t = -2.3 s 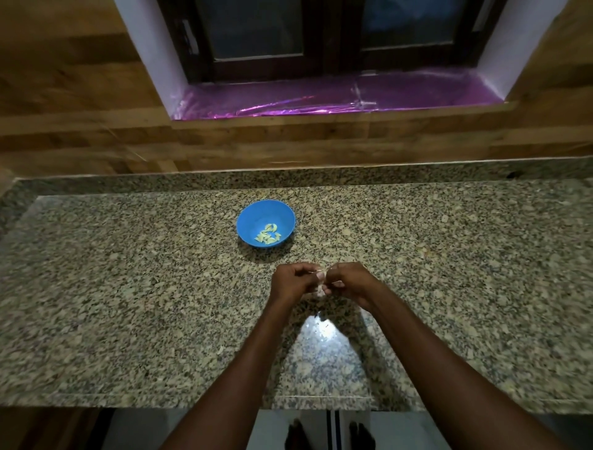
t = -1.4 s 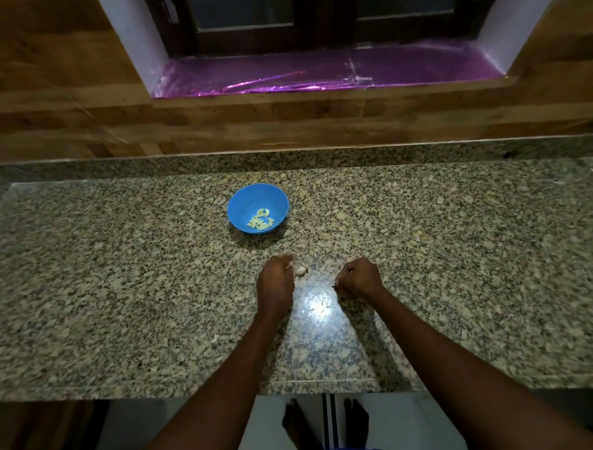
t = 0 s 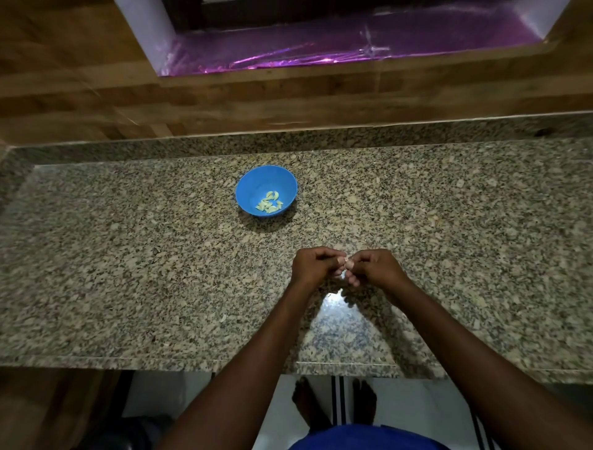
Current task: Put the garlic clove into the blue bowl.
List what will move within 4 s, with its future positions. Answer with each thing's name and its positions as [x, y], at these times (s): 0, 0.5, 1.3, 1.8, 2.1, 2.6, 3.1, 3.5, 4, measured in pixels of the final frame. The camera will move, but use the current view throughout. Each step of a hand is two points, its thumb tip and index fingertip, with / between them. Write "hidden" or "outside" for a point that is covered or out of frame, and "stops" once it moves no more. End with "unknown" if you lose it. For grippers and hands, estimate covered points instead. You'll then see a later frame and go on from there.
left hand: [343, 263]/[343, 257] [343, 266]/[345, 262] [343, 265]/[342, 261] [343, 264]/[343, 256] [343, 266]/[341, 260] [342, 270]/[344, 265] [339, 271]/[341, 265] [336, 269]/[339, 266] [332, 277]/[336, 276]

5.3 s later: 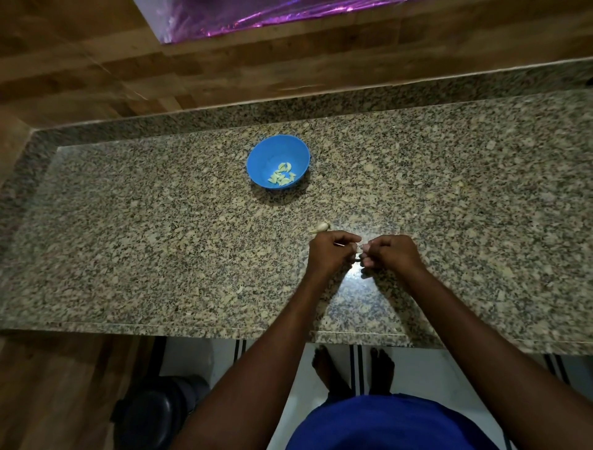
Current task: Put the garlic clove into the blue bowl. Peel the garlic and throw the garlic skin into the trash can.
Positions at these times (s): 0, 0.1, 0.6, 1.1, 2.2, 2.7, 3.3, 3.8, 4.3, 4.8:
small garlic clove: [359, 246] [353, 244] [354, 225] [362, 225] stops
papery garlic skin: hidden [365, 246] [376, 249] [379, 249] [212, 353] outside outside hidden hidden hidden
left hand: [352, 248]/[357, 242] [348, 246]/[354, 240] [348, 228]/[354, 223] [367, 248]/[356, 241] [188, 372]/[187, 364] outside outside [131, 434]/[137, 432] [114, 442]/[117, 435] outside
right hand: [364, 252]/[367, 257] [369, 255]/[370, 256] [385, 253]/[376, 257] [384, 249]/[389, 265] [219, 350]/[218, 364] outside [104, 447]/outside [150, 412]/[155, 398] [133, 418]/[137, 420] [13, 449]/[17, 448]

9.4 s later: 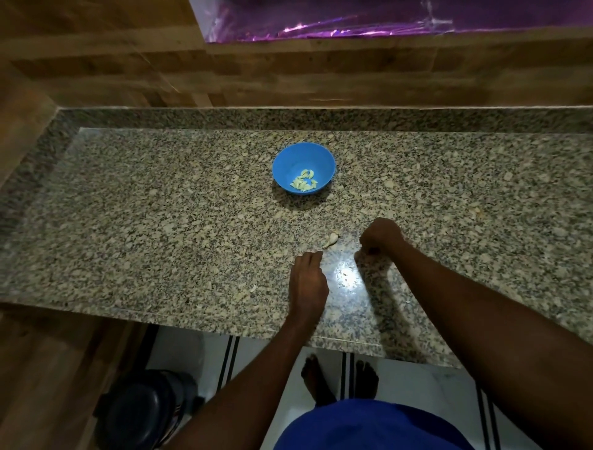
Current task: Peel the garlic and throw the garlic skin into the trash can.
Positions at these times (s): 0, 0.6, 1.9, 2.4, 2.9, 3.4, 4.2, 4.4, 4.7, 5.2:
small garlic clove: hidden [361, 255] [373, 260] [365, 251] [362, 250] [372, 244] [380, 244] [380, 247] [368, 244] hidden
papery garlic skin: hidden hidden hidden hidden hidden hidden hidden hidden [383, 249] [387, 267]
left hand: [315, 272]/[318, 253] [354, 258]/[359, 254] [364, 259]/[363, 261] [357, 255]/[360, 255] [355, 258]/[356, 250] [370, 246]/[368, 245] [376, 248]/[378, 243] [371, 249]/[373, 248] [369, 246]/[366, 249] [350, 247]/[353, 242]
right hand: [359, 239]/[360, 240] [366, 257]/[367, 258] [382, 267]/[380, 270] [372, 251]/[370, 253] [368, 248]/[372, 257] [377, 245]/[380, 250] [383, 249]/[382, 249] [383, 253]/[383, 252] [386, 259]/[383, 255] [389, 266]/[386, 271]

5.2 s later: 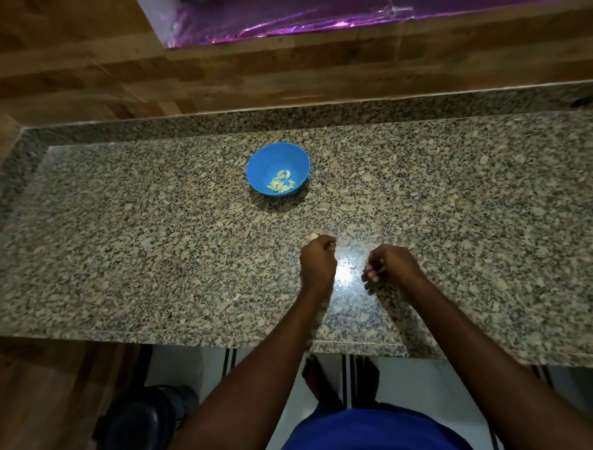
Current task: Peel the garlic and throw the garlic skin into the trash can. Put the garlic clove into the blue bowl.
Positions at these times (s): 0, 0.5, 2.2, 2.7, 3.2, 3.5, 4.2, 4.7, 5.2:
papery garlic skin: [368, 263] [380, 269] outside hidden hidden hidden hidden hidden hidden
left hand: [330, 246]/[334, 241] [349, 288]/[356, 285] outside outside outside outside [164, 379]/[171, 364] [345, 283]/[338, 267] [313, 255]/[316, 244]
right hand: [370, 262]/[368, 267] [386, 275]/[384, 280] outside unknown

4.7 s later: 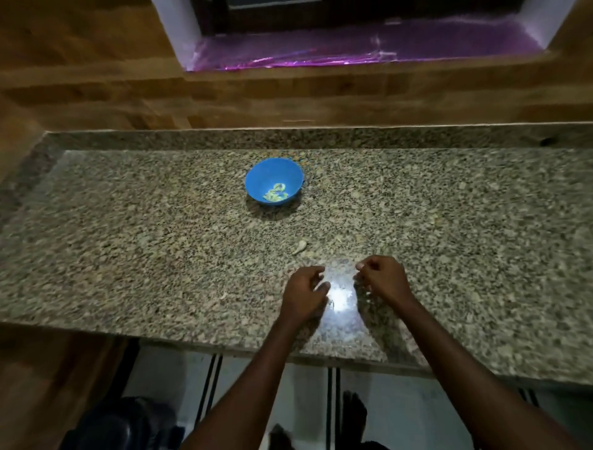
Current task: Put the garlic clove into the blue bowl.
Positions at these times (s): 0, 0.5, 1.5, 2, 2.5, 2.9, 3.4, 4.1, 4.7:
garlic bulb piece with stem: [301, 246] [301, 246] [305, 244] [316, 237] [323, 236] [319, 243] [312, 240] [320, 258] [321, 258]
left hand: [327, 285]/[322, 270] [300, 258]/[303, 248] [306, 240]/[304, 248] [313, 239]/[315, 229] [322, 241]/[323, 233] [320, 247]/[318, 243] [307, 245]/[309, 244] [314, 253]/[316, 250] [316, 256]/[318, 259]
right hand: [360, 268]/[358, 274] [338, 230]/[338, 235] [322, 246]/[321, 251] [317, 237]/[319, 245] [324, 243]/[321, 243] [319, 248]/[319, 251] [324, 250]/[318, 250] [319, 259]/[324, 261] [327, 257]/[329, 258]

